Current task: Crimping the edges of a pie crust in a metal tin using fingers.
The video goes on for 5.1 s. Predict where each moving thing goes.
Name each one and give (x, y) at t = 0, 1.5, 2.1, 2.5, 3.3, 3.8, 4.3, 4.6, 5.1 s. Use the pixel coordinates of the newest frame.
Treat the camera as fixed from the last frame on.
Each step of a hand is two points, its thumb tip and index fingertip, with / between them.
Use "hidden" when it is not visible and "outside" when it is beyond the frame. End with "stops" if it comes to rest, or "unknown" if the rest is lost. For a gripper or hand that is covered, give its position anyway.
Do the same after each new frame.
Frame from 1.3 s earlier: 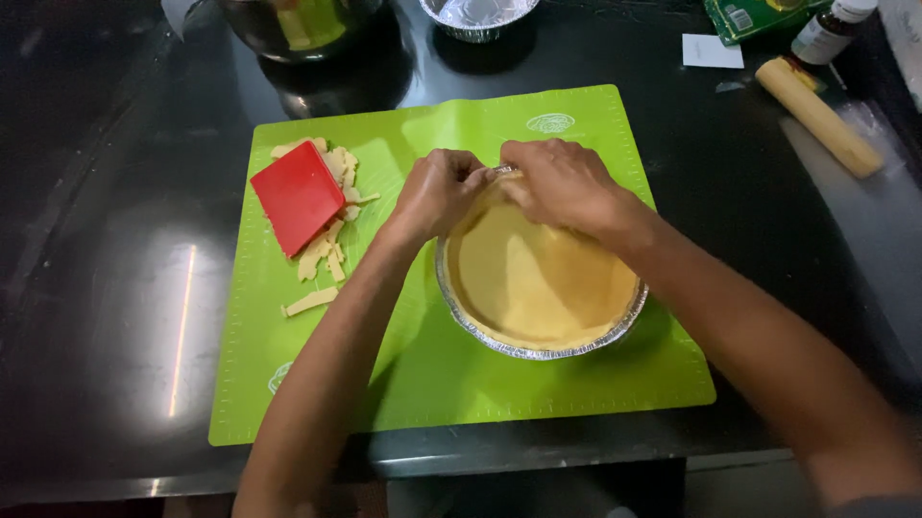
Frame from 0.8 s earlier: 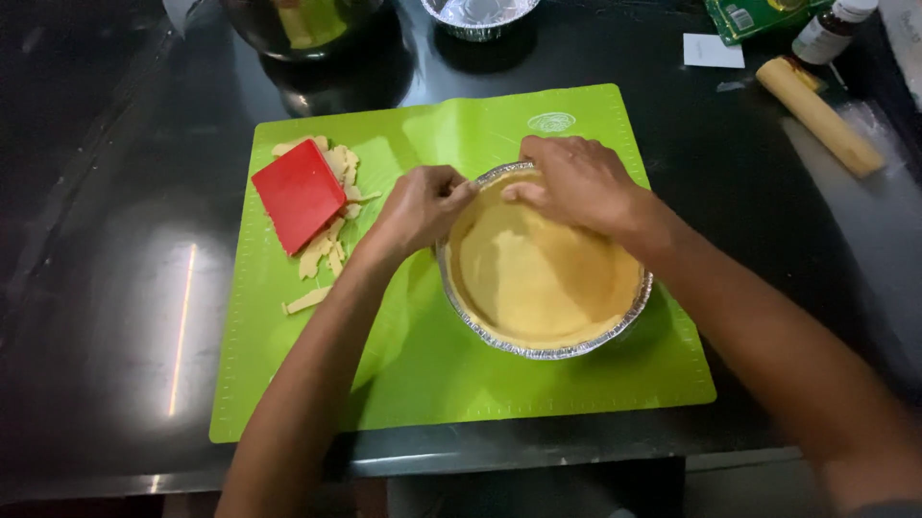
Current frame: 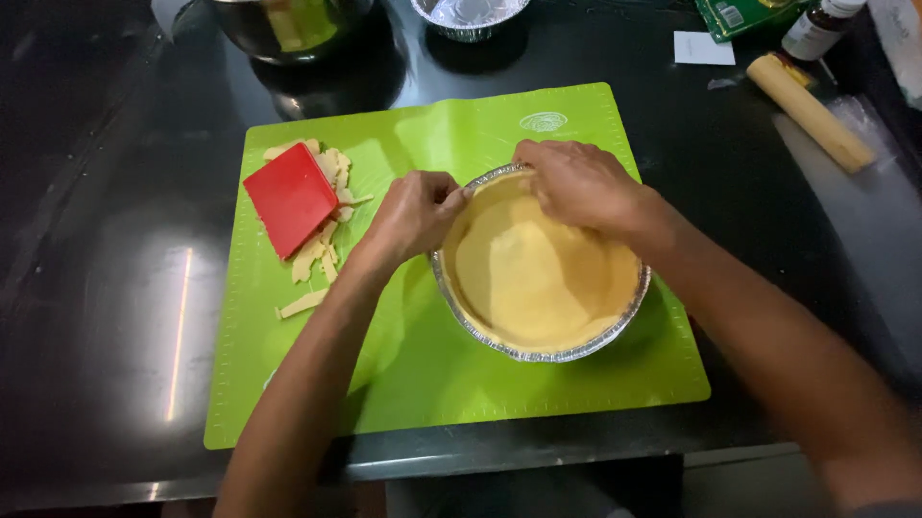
left hand: (467, 194)/(457, 206) (477, 177)/(477, 200) (479, 174)/(476, 202) (478, 174)/(478, 200) (481, 182)/(479, 201) (501, 172)/(491, 181) (501, 176)/(487, 184) (480, 176)/(475, 196) (478, 183)/(472, 193)
right hand: (535, 187)/(524, 164) (528, 259)/(504, 222) (528, 271)/(502, 234) (513, 292)/(479, 259) (539, 184)/(525, 188) (516, 174)/(529, 169) (511, 179)/(521, 168) (511, 193)/(530, 168) (501, 203)/(515, 173)

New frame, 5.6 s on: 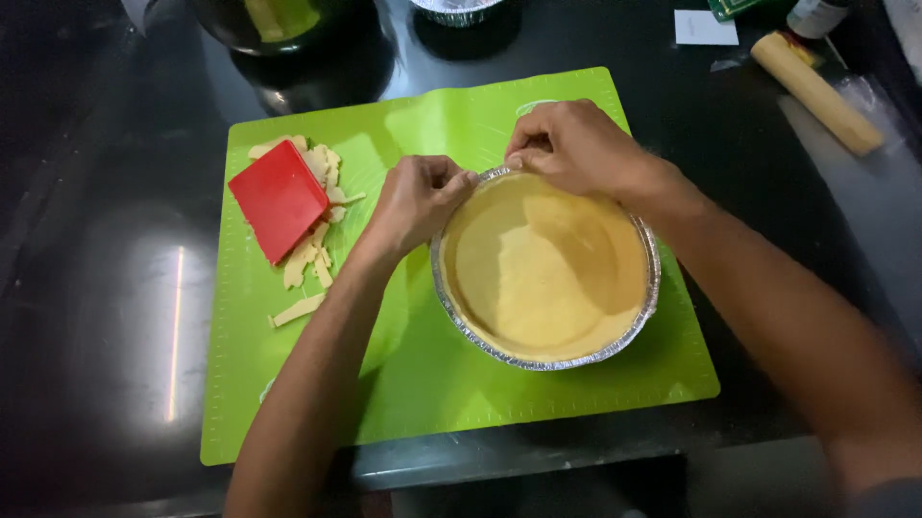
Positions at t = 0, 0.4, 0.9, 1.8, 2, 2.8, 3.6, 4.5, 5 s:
foil pie tin lined with dough: (546, 266) (544, 265) (549, 267) (537, 264) (533, 264) (515, 268) (525, 277) stops
left hand: (475, 176)/(463, 193) (458, 192)/(444, 210) (433, 214)/(449, 192) (491, 375)/(504, 361) (473, 368)/(487, 359) (511, 383)/(527, 362) (415, 251)/(392, 267) (427, 287)/(401, 269) (426, 290)/(406, 278)
right hand: (512, 162)/(514, 153) (555, 161)/(562, 158) (573, 198)/(569, 181) (589, 374)/(571, 355) (620, 358)/(600, 350) (626, 342)/(608, 338) (649, 220)/(653, 239) (681, 269)/(639, 243) (675, 296)/(630, 285)

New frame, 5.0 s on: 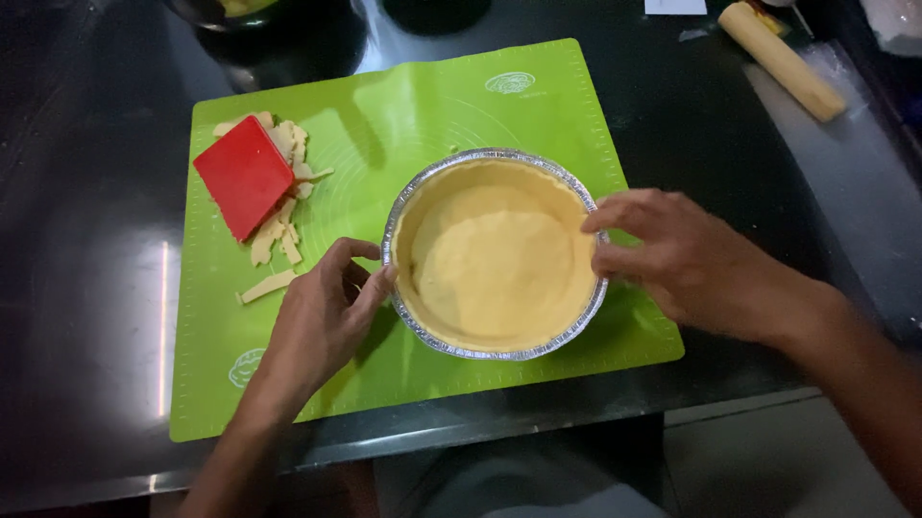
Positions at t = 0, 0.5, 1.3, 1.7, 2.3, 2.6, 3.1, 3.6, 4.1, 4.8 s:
foil pie tin lined with dough: (496, 253) (495, 259) (492, 262) (494, 266) (469, 222) (499, 244) stops
left hand: (392, 272)/(374, 260) (474, 295)/(480, 254) (539, 286)/(562, 235) (547, 268)/(570, 228) (427, 156)/(408, 143) (427, 161)/(420, 175) (437, 160)/(430, 174) (438, 162)/(431, 177) (430, 170)/(422, 172) (465, 184)/(474, 176)
right hand: (644, 270)/(598, 261) (554, 285)/(526, 247) (579, 173)/(575, 178) (599, 190)/(604, 216) (618, 155)/(620, 179) (492, 173)/(492, 123) (466, 162)/(466, 150) (458, 160)/(464, 154) (462, 177)/(480, 153) (497, 152)/(498, 116)

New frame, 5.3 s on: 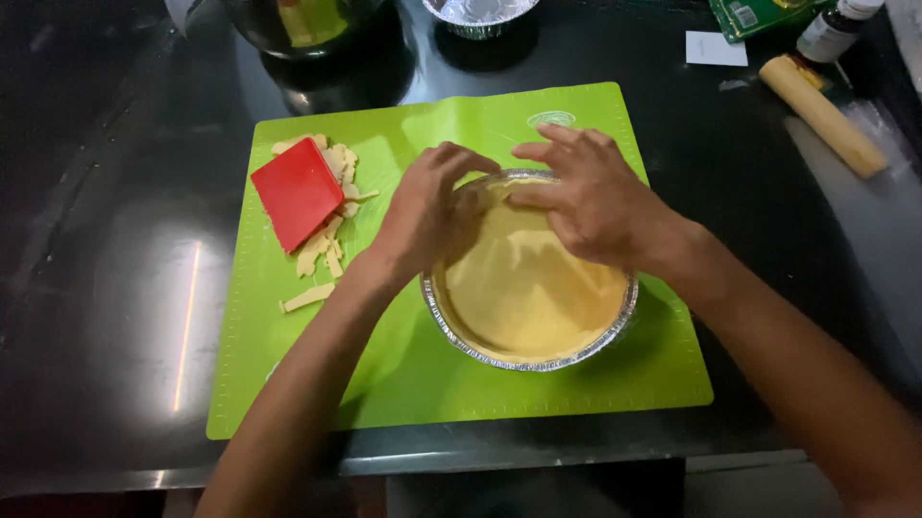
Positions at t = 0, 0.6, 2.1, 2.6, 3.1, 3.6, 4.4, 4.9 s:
foil pie tin lined with dough: (529, 269) (528, 273) (525, 262) (527, 263) (547, 261) (538, 259) (544, 256) (540, 251)
left hand: (478, 195)/(492, 171) (494, 173)/(488, 182) (475, 174)/(465, 202) (452, 203)/(433, 210) (461, 201)/(457, 227) (477, 196)/(465, 198) (549, 314)/(566, 265) (579, 284)/(598, 238)
right hand: (552, 206)/(515, 198) (516, 192)/(527, 163) (483, 211)/(500, 160) (460, 222)/(468, 169) (574, 195)/(599, 167) (531, 186)/(548, 170) (691, 169)/(635, 147) (679, 171)/(618, 162)

